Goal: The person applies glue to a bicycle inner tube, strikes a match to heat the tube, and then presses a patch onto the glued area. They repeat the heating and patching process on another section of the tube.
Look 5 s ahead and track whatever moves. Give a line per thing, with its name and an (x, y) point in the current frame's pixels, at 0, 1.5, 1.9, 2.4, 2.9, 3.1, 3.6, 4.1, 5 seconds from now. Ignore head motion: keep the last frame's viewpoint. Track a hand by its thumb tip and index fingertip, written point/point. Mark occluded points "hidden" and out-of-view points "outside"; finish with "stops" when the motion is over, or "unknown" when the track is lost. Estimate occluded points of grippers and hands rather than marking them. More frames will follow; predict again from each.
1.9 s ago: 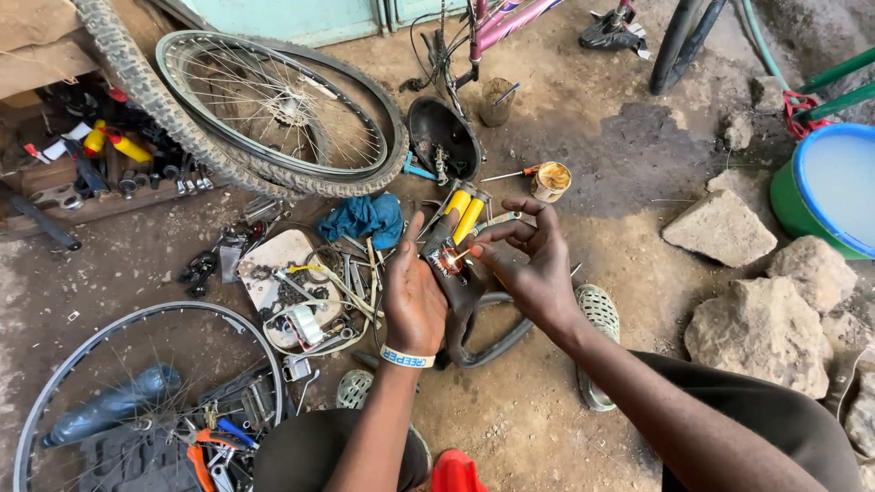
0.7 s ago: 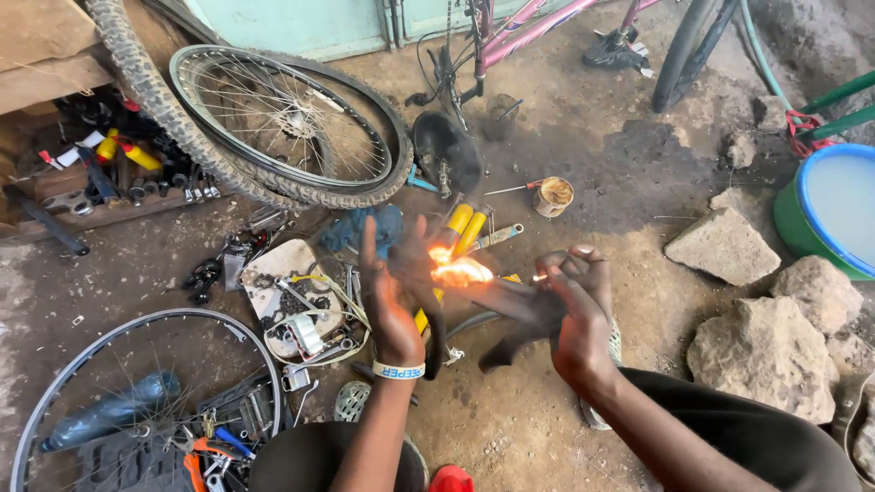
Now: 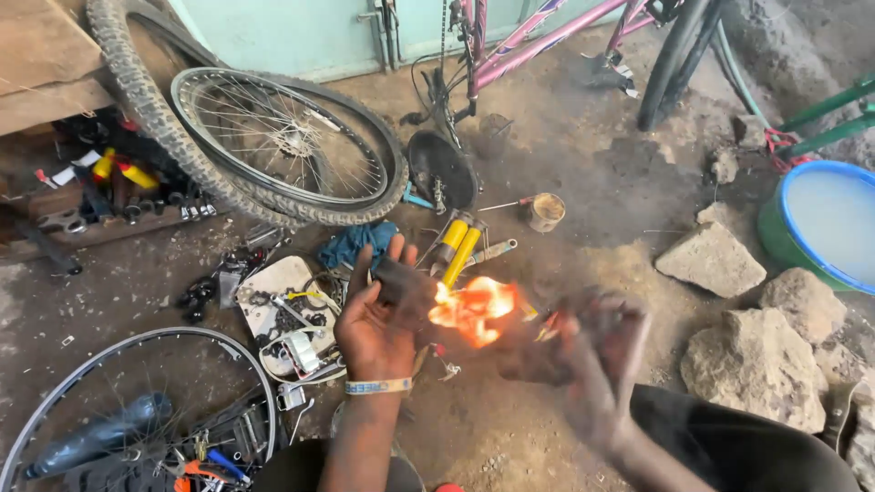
black rubber bicycle inner tube: (472, 323) (503, 334) (462, 333) (491, 328) (511, 331) (501, 321) (519, 334) (498, 339) (524, 352)
wooden matchstick: (544, 332) (570, 316) (605, 338) (567, 307) (544, 324) (557, 312) (549, 290) (579, 285) (574, 279)
left hand: (377, 287)/(365, 250) (398, 300)/(370, 241) (405, 322)/(375, 256) (415, 307)/(386, 259) (508, 330)/(444, 270) (506, 335)/(454, 269) (520, 349)/(491, 278) (521, 352)/(459, 274) (540, 394)/(490, 287)
right hand: (569, 330)/(599, 321) (597, 322)/(626, 313) (640, 324)/(656, 317) (593, 313)/(618, 305) (563, 328)/(588, 318) (570, 314)/(605, 303) (571, 294)/(598, 275) (597, 291)/(611, 276) (592, 290)/(621, 264)

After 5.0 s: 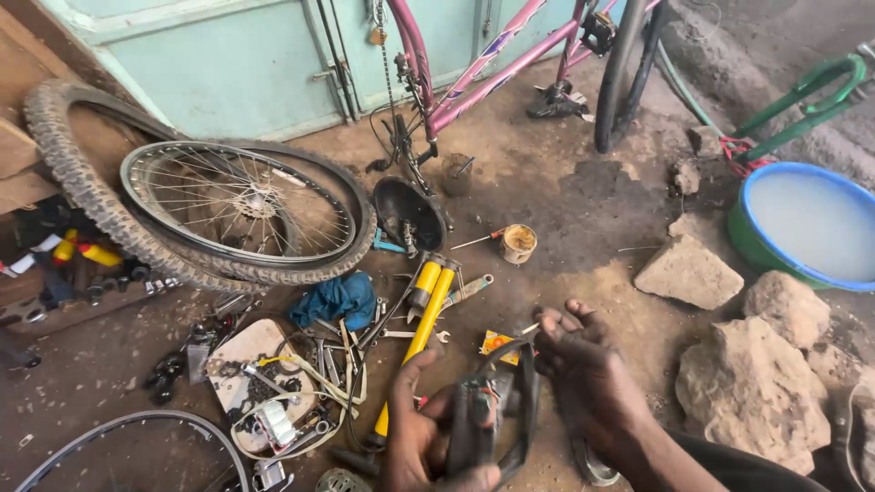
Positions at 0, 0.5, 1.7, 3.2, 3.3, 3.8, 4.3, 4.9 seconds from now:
black rubber bicycle inner tube: (476, 421) (462, 408) (462, 399) (479, 399) stops
wooden matchstick: (529, 328) (499, 374) hidden hidden hidden hidden hidden hidden
left hand: (494, 471)/(438, 350) (481, 440)/(429, 350) (482, 429)/(440, 361) (479, 426)/(441, 387) (484, 423)/(439, 386) (480, 419)/(430, 387) (488, 423)/(446, 401) (483, 422)/(442, 399)
right hand: (547, 338)/(574, 307) (515, 370)/(545, 330) (480, 409)/(479, 406) (500, 408)/(504, 408) (502, 411)/(509, 410) (504, 404)/(498, 393) (496, 411)/(503, 414) (512, 408)/(513, 401)

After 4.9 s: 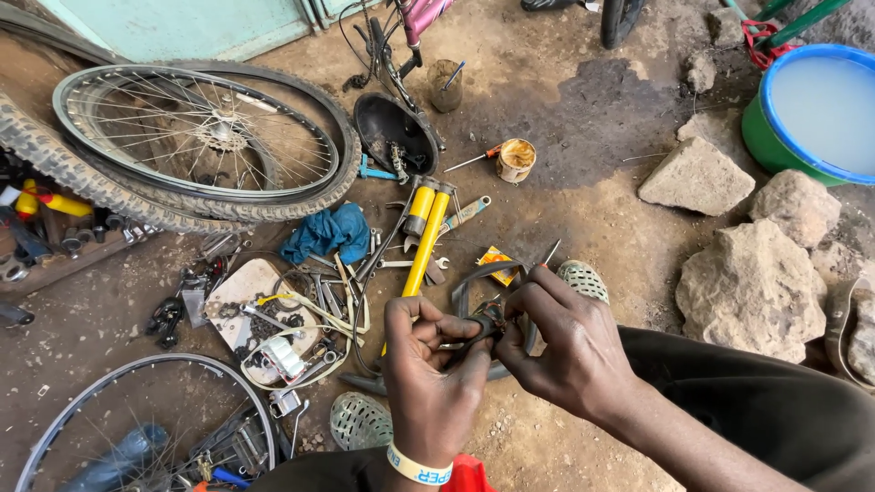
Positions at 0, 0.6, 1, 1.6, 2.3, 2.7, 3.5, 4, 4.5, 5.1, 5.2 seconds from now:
left hand: (486, 343)/(441, 324) (480, 336)/(432, 323) (491, 340)/(452, 338) (489, 344)/(449, 334) (484, 346)/(446, 337) (491, 345)/(450, 339) (478, 347)/(443, 339) (486, 347)/(451, 341) (481, 340)/(442, 333) stops
right hand: (517, 326)/(517, 319) (494, 334)/(497, 328) (503, 333)/(506, 328) (519, 323)/(521, 318) (500, 342)/(493, 330) (505, 329)/(513, 329) (495, 337)/(505, 328) (511, 320)/(513, 329) (499, 320)/(501, 329) (529, 331)/(509, 309) (505, 328)/(514, 316)

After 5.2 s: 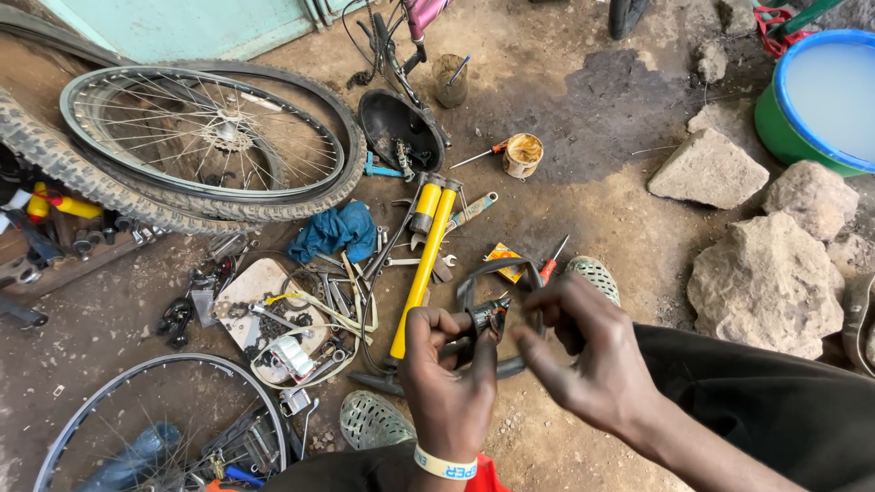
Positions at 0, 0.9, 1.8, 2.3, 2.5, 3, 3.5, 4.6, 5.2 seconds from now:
black rubber bicycle inner tube: (485, 321) (498, 314) (505, 322) (503, 321) (502, 331) (413, 336) (383, 338) hidden (317, 337)
left hand: (491, 334)/(459, 335) (499, 323)/(489, 346) (505, 336)/(497, 352) (508, 335)/(482, 352) (500, 335)/(454, 339) (394, 322)/(367, 318) (380, 356)/(328, 325) unknown
right hand: (518, 328)/(527, 316) (521, 324)/(521, 318) (529, 328)/(530, 325) (535, 324)/(543, 325) (518, 322)/(523, 334) (542, 278)/(557, 232) (498, 273)/(514, 241) (480, 265)/(502, 227) (515, 288)/(504, 236)

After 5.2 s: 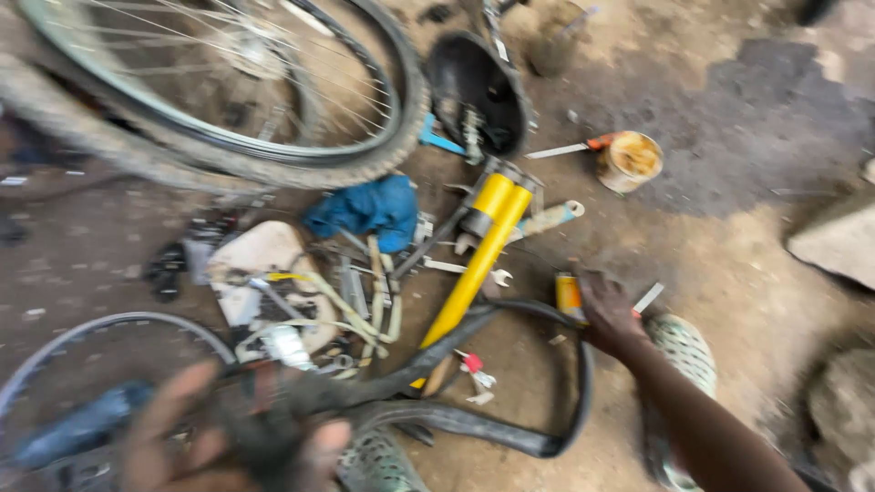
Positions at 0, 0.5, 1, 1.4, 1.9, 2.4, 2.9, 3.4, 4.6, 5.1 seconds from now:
black rubber bicycle inner tube: (314, 399) outside hidden hidden hidden hidden hidden hidden hidden hidden
yellow and orange matchbox: (570, 297) (642, 398) hidden hidden hidden hidden hidden hidden hidden hidden
left hand: (243, 445)/(199, 380) outside unknown
right hand: (575, 332)/(578, 266) outside/(762, 287) unknown

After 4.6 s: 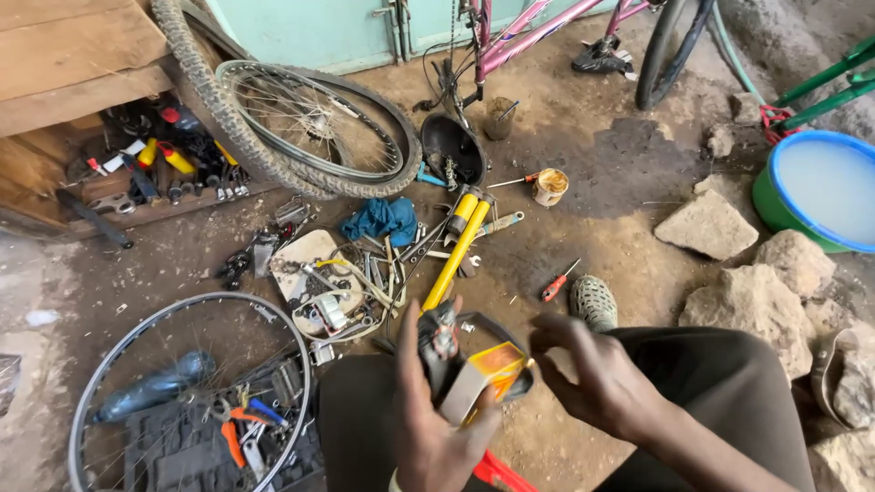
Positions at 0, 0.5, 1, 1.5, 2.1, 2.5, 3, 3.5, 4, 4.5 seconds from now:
black rubber bicycle inner tube: (439, 350) (440, 350) (463, 312) (465, 306) (469, 319) (440, 325) (430, 353) (482, 339) (531, 321) (527, 328)
yellow and orange matchbox: (485, 383) (495, 396) (509, 373) (511, 366) (517, 366) (499, 351) (565, 289) (530, 233) (578, 169) (598, 185)
wooden matchstick: (528, 361) (518, 330) (507, 289) (493, 298) (564, 262) hidden hidden hidden hidden hidden
left hand: (488, 405)/(413, 315) (488, 409)/(414, 303) (495, 373)/(453, 269) (499, 364)/(454, 265) (503, 366)/(451, 268) (485, 347)/(414, 272) (446, 350)/(388, 275) (529, 379)/(468, 340) (500, 392)/(442, 287) (518, 386)/(461, 275)
right hand: (539, 378)/(543, 348) (542, 327)/(570, 269) (523, 290)/(558, 231) (510, 291)/(541, 240) (582, 264)/(589, 248) (518, 352)/(526, 290) (589, 265)/(590, 260) (541, 236)/(497, 237) (615, 163)/(548, 182) (640, 186)/(570, 191)

